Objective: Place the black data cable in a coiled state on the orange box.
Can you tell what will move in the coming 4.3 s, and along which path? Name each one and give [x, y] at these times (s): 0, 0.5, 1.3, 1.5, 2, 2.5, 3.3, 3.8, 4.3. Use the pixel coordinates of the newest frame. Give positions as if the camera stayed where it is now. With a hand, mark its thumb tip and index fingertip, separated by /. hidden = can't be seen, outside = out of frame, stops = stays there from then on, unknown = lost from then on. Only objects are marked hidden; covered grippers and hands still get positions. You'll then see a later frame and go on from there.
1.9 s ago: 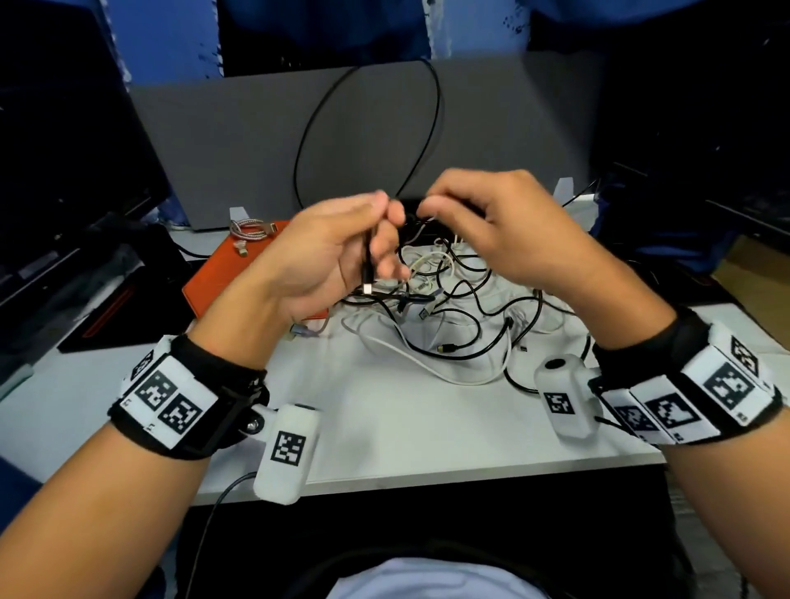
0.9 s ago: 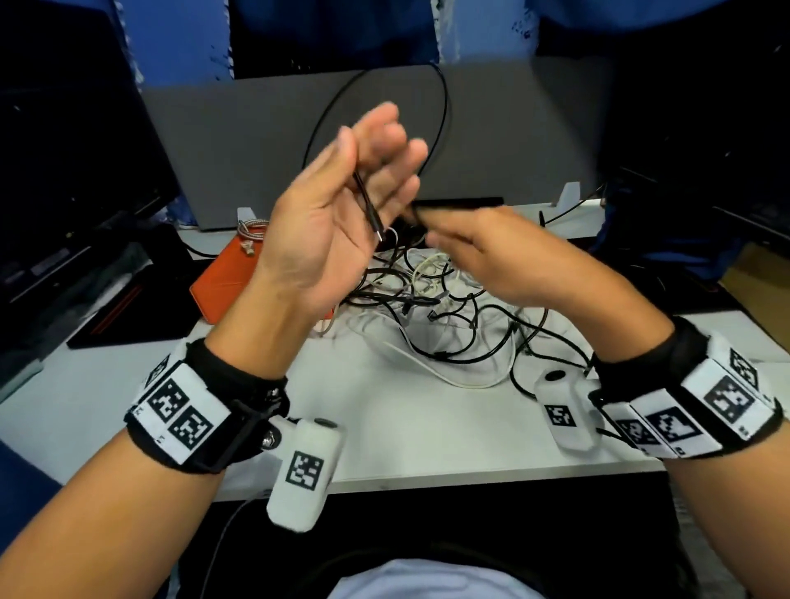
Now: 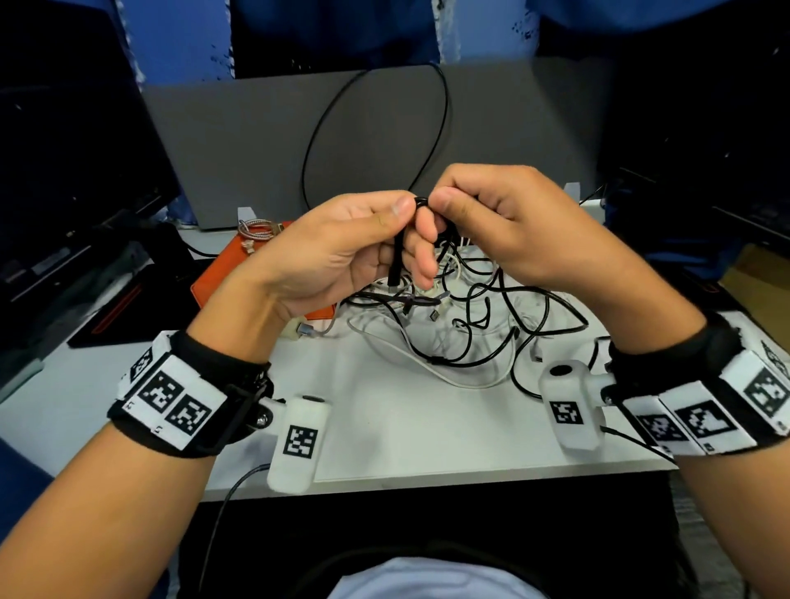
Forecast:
black data cable: [422, 210] [410, 133] [396, 210] [414, 224] [420, 215] [419, 219] [420, 218] [415, 209] [420, 203]
left hand: [411, 211]/[432, 245] [342, 131]/[380, 134] [328, 196]/[344, 195] [381, 231]/[406, 257] [391, 193]/[401, 214] [395, 197]/[408, 213] [395, 177]/[400, 211] [397, 181]/[401, 225] [404, 179]/[433, 211]
right hand: [432, 196]/[445, 226] [456, 204]/[450, 229] [454, 192]/[460, 232] [503, 136]/[500, 172] [429, 197]/[397, 209] [438, 192]/[416, 222] [421, 196]/[443, 224] [430, 188]/[447, 225] [445, 174]/[439, 212]

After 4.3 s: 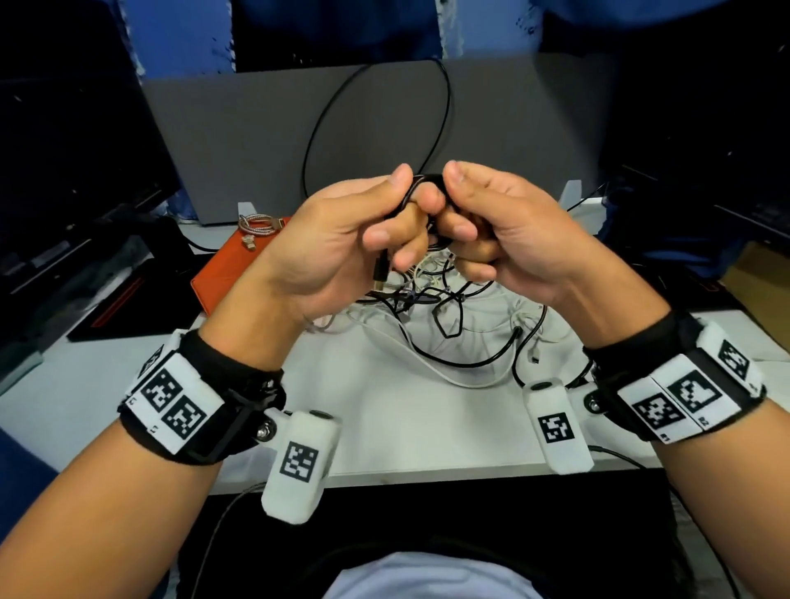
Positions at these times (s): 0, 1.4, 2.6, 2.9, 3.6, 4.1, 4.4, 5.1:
black data cable: [422, 198] [418, 201] [394, 191] [409, 213] [404, 192] [408, 185] [416, 215] [430, 204]
left hand: [405, 173]/[435, 205] [411, 200]/[431, 233] [397, 192]/[405, 215] [402, 213]/[429, 252] [374, 145]/[419, 151] [428, 206]/[427, 204] [409, 212]/[430, 261] [412, 170]/[431, 202]
right hand: [447, 168]/[441, 206] [431, 182]/[423, 198] [409, 240]/[428, 260] [413, 203]/[415, 203] [439, 170]/[431, 196] [411, 275]/[441, 301] [422, 210]/[443, 217] [446, 142]/[427, 198]

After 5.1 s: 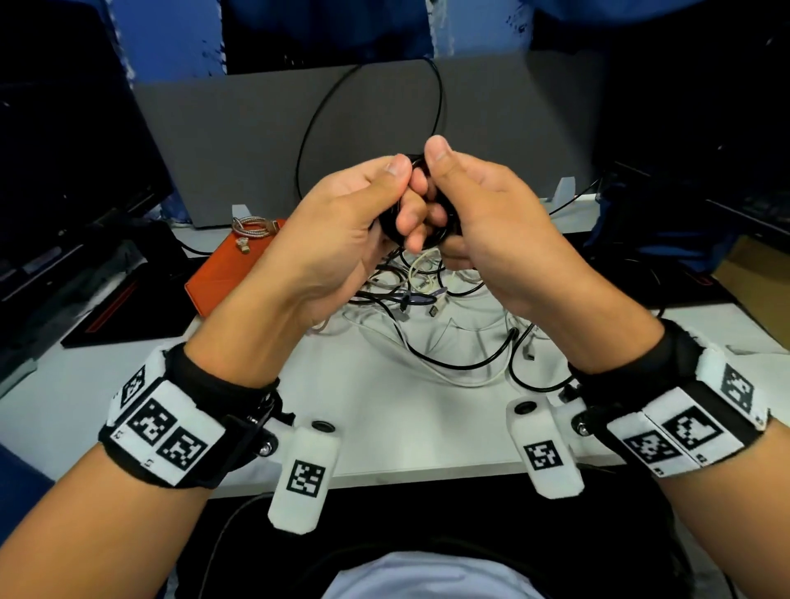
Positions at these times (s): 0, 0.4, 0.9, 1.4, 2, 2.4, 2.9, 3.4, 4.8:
black data cable: [421, 204] [423, 222] [420, 239] [407, 214] [419, 227] [412, 226] [411, 242] [408, 206] [408, 200]
left hand: [402, 170]/[421, 201] [404, 198]/[417, 227] [415, 209]/[399, 248] [391, 175]/[399, 218] [384, 223]/[382, 233] [417, 229]/[392, 206] [405, 235]/[425, 226] [454, 222]/[435, 190] [395, 186]/[404, 214]
right hand: [435, 141]/[417, 198] [437, 160]/[429, 218] [424, 191]/[438, 233] [417, 179]/[412, 226] [424, 196]/[450, 229] [411, 199]/[433, 241] [406, 206]/[427, 247] [423, 159]/[442, 212] [423, 199]/[417, 198]

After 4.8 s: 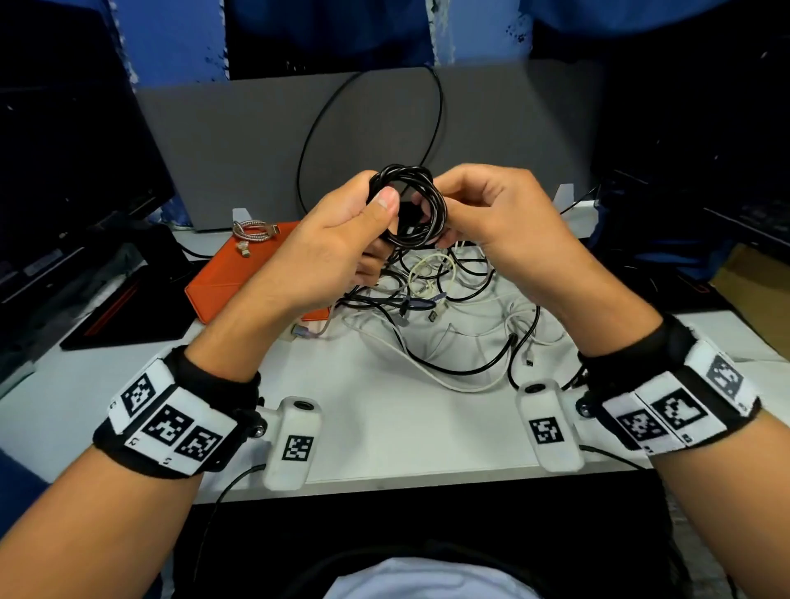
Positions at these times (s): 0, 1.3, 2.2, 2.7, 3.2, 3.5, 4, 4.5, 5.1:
black data cable: [409, 206] [376, 211] [382, 212] [380, 219] [403, 234] [399, 223] [414, 238] [397, 231] [394, 211]
left hand: [397, 193]/[405, 221] [381, 197]/[369, 223] [385, 203]/[384, 222] [391, 215]/[388, 230] [413, 238]/[407, 236] [383, 218]/[392, 200] [402, 235]/[408, 235] [390, 215]/[409, 220] [407, 231]/[397, 186]
right hand: [424, 206]/[418, 205] [383, 235]/[414, 263] [385, 240]/[417, 255] [391, 241]/[407, 239] [425, 250]/[428, 249] [434, 238]/[439, 220] [406, 245]/[415, 255] [425, 230]/[413, 253] [429, 208]/[417, 230]

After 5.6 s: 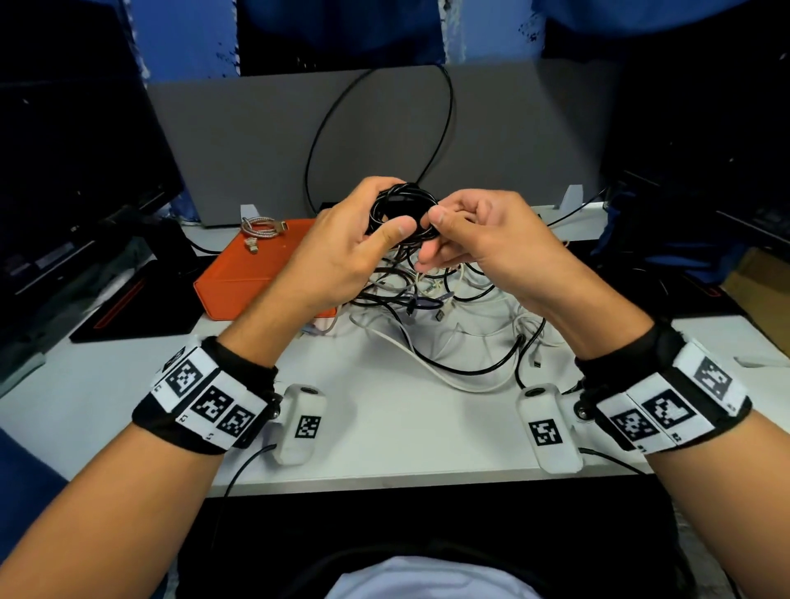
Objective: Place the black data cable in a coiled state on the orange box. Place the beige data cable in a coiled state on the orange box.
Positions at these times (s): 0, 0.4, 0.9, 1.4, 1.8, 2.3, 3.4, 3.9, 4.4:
black data cable: [404, 214] [410, 226] [310, 192] [301, 223] [308, 212] [299, 219] [310, 213] stops
beige data cable: [434, 282] [434, 282] [434, 282] [434, 282] [434, 282] [434, 282] [476, 184] [505, 200] [542, 127]
left hand: [406, 216]/[403, 188] [401, 228]/[408, 224] [317, 188]/[303, 187] [304, 207]/[290, 210] [298, 195]/[299, 198] [294, 197]/[278, 202] [435, 169]/[441, 178] [448, 273]/[443, 267] [451, 256]/[440, 235]
right hand: [436, 214]/[426, 227] [426, 230]/[432, 246] [420, 343]/[417, 342] [414, 379]/[403, 362] [410, 387]/[395, 369] [412, 381]/[400, 369] [477, 215]/[496, 163] [508, 141]/[476, 180] [589, 59]/[535, 103]

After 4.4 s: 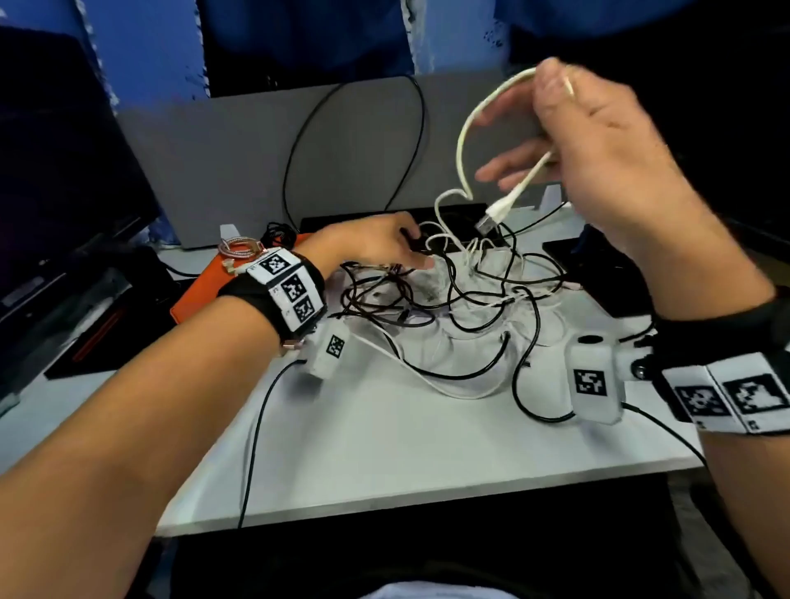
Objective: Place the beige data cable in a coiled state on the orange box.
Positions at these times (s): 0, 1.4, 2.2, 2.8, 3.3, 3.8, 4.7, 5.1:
beige data cable: [467, 148] [460, 194] [473, 167] [476, 129] [458, 80] [406, 205] [371, 154] [377, 249]
left hand: [431, 265]/[419, 245] [443, 172]/[446, 175] [438, 236]/[448, 231] [415, 184]/[411, 200] [335, 180]/[346, 199] [385, 174]/[369, 248] [322, 142]/[345, 148] [390, 186]/[416, 191]
right hand: [541, 67]/[493, 113] [441, 204]/[441, 231] [516, 110]/[491, 144] [571, 64]/[534, 87] [617, 42]/[580, 56] [425, 188]/[410, 144] [411, 204]/[384, 178] [396, 278]/[395, 292]

